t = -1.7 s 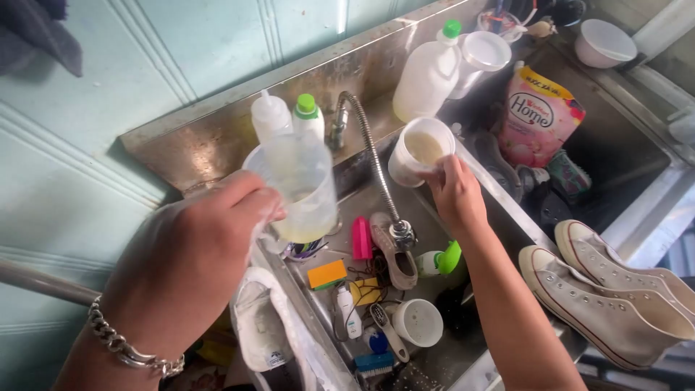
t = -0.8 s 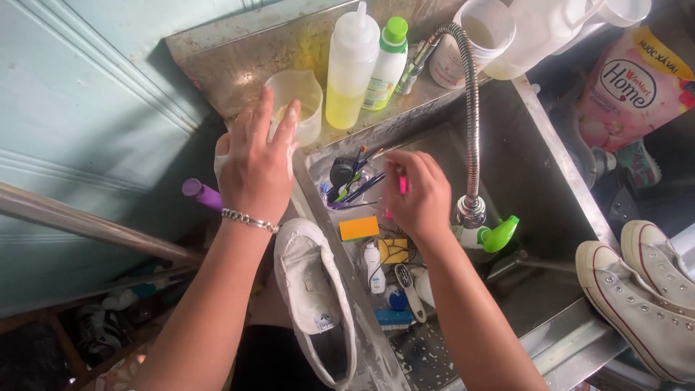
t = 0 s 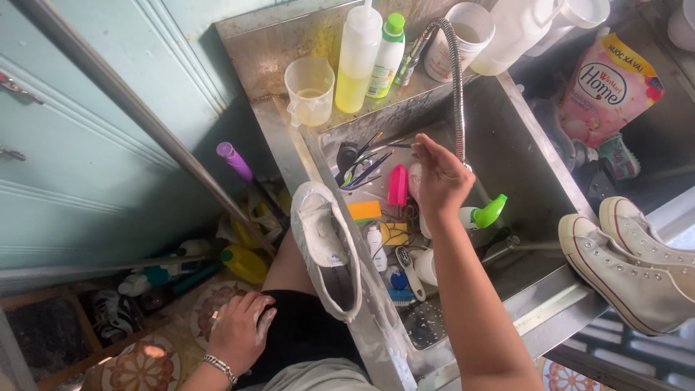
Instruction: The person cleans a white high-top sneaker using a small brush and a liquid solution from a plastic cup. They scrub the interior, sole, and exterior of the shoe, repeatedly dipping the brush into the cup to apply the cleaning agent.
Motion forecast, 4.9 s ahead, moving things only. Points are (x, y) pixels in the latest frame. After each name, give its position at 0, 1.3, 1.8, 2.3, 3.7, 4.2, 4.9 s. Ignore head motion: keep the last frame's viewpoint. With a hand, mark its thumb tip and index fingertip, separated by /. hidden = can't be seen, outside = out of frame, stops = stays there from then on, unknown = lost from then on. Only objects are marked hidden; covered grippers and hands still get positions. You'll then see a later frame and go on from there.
white canvas sneaker with taped sole: (326, 250) (326, 250) (324, 240) (327, 245) (334, 231) (330, 245) (334, 241)
thin blue paintbrush: (418, 147) (504, 334) (498, 317) (429, 170) (448, 205) (444, 238) (412, 204)
left hand: (272, 311)/(272, 304) (433, 334)/(443, 323) (336, 277)/(348, 246) (308, 190)/(262, 152) (321, 192)/(303, 160) (328, 267)/(333, 264) (331, 258)/(347, 255)
right hand: (419, 147)/(423, 137) (425, 338)/(433, 336) (497, 309)/(483, 299) (418, 159)/(430, 157) (456, 203)/(463, 209) (439, 227)/(451, 236) (387, 195)/(394, 196)

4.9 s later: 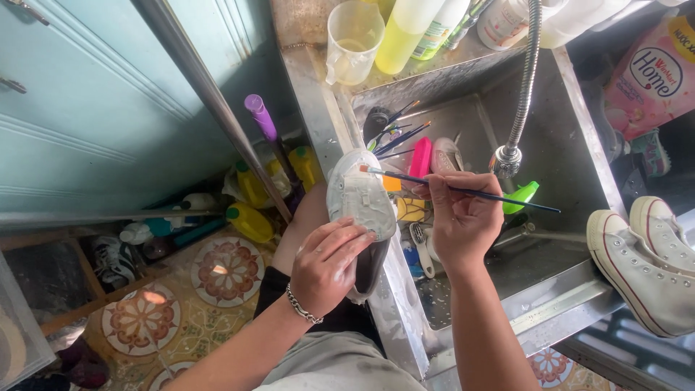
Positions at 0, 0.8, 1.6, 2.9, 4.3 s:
white canvas sneaker with taped sole: (361, 217) (359, 217) (363, 219) (359, 218) (359, 193)
thin blue paintbrush: (460, 190) (451, 181) (412, 230) (493, 154) (449, 166)
left hand: (361, 237)/(379, 236) (368, 240)/(378, 242) (364, 239)/(379, 244) (342, 238)/(327, 206) (331, 203)/(330, 191)
right hand: (432, 177)/(440, 180) (425, 174)/(435, 178) (366, 250)/(390, 201) (487, 150)/(473, 136) (445, 160)/(450, 159)

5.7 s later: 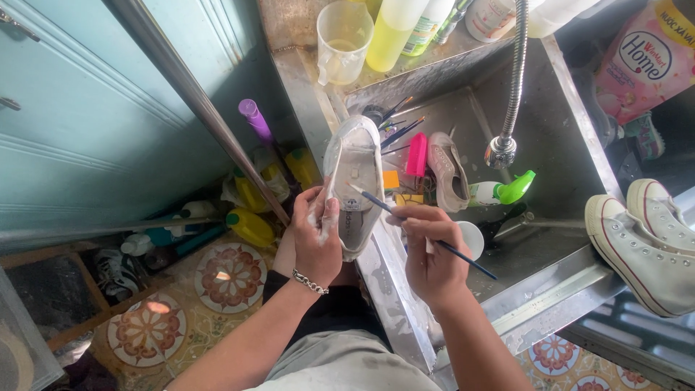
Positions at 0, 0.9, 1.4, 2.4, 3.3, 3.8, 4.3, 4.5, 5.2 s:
thin blue paintbrush: (421, 230) (426, 79) (413, 27) (402, 268) (386, 277) (376, 222) (421, 115) (388, 32) (411, 205)
right hand: (411, 225)/(405, 229) (431, 75)/(434, 83) (404, 20)/(410, 24) (397, 260)/(391, 256) (394, 274)/(372, 259) (377, 224)/(363, 218) (427, 119)/(429, 128) (376, 31)/(374, 30) (404, 199)/(401, 204)

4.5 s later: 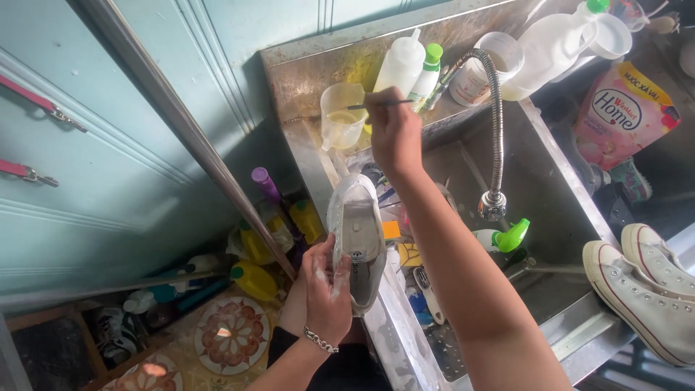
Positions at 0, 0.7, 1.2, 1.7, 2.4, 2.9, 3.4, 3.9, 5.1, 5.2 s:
white canvas sneaker with taped sole: (356, 241) (358, 239) (356, 239) (357, 240) (357, 241) (354, 261) (368, 228) (390, 211) (397, 209) (397, 210)
thin blue paintbrush: (382, 104) (411, 258) (389, 256) (395, 264) (412, 255) (366, 100) (417, 110) (487, 207) (497, 233) (500, 232)
left hand: (344, 258)/(332, 237) (346, 258)/(335, 237) (349, 256)/(336, 237) (349, 255)/(336, 236) (350, 261)/(322, 241) (351, 283)/(344, 270) (360, 257)/(342, 219) (372, 230)/(366, 202) stops
right hand: (372, 103)/(370, 103) (404, 252)/(402, 258) (386, 255)/(377, 256) (388, 254)/(379, 256) (405, 246)/(400, 252) (357, 100)/(359, 101) (418, 105)/(423, 110) (508, 202)/(509, 202) (513, 230)/(516, 232) (516, 231)/(520, 233)

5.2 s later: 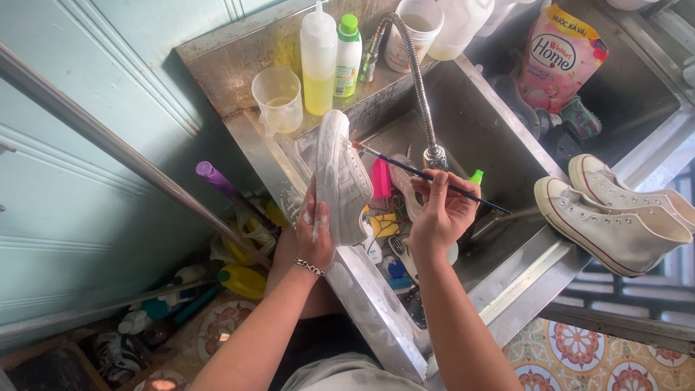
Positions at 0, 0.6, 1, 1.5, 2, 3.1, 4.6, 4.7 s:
thin blue paintbrush: (431, 179) (418, 203) (420, 203) (421, 198) (390, 124) (418, 202) (428, 224) (437, 221)
right hand: (444, 174)/(449, 176) (419, 201)/(423, 204) (425, 201)/(429, 205) (426, 194)/(430, 198) (391, 119)/(394, 121) (426, 200)/(434, 206) (432, 221)/(439, 226) (440, 219)/(446, 224)

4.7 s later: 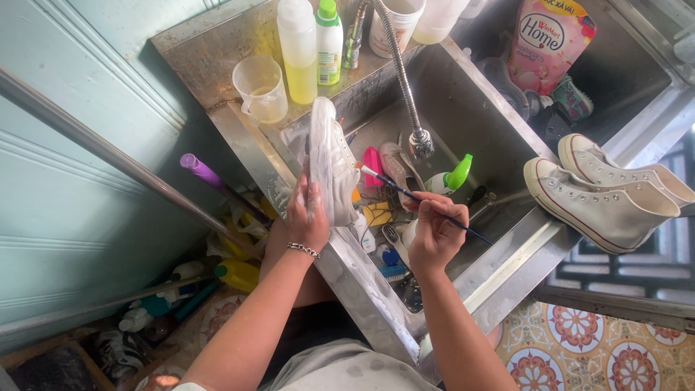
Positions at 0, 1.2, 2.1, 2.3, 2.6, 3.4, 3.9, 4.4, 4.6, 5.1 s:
thin blue paintbrush: (424, 204) (312, 78) (414, 175) (418, 193) (416, 179) (411, 231) (405, 239) (391, 147) (302, 70) (326, 59)
left hand: (311, 179)/(305, 156) (317, 186)/(313, 159) (305, 188)/(302, 163) (301, 188)/(299, 166) (304, 186)/(302, 165) (303, 186)/(301, 164) (304, 189)/(300, 169) (310, 184)/(306, 163) (310, 184)/(304, 159) (321, 189)/(288, 168)
right hand: (426, 201)/(432, 207) (306, 73)/(309, 74) (422, 171)/(427, 177) (426, 188)/(433, 195) (424, 176)/(431, 182) (411, 227)/(418, 234) (402, 238)/(405, 242) (391, 144)/(401, 155) (291, 69)/(295, 65) (319, 55)/(325, 55)

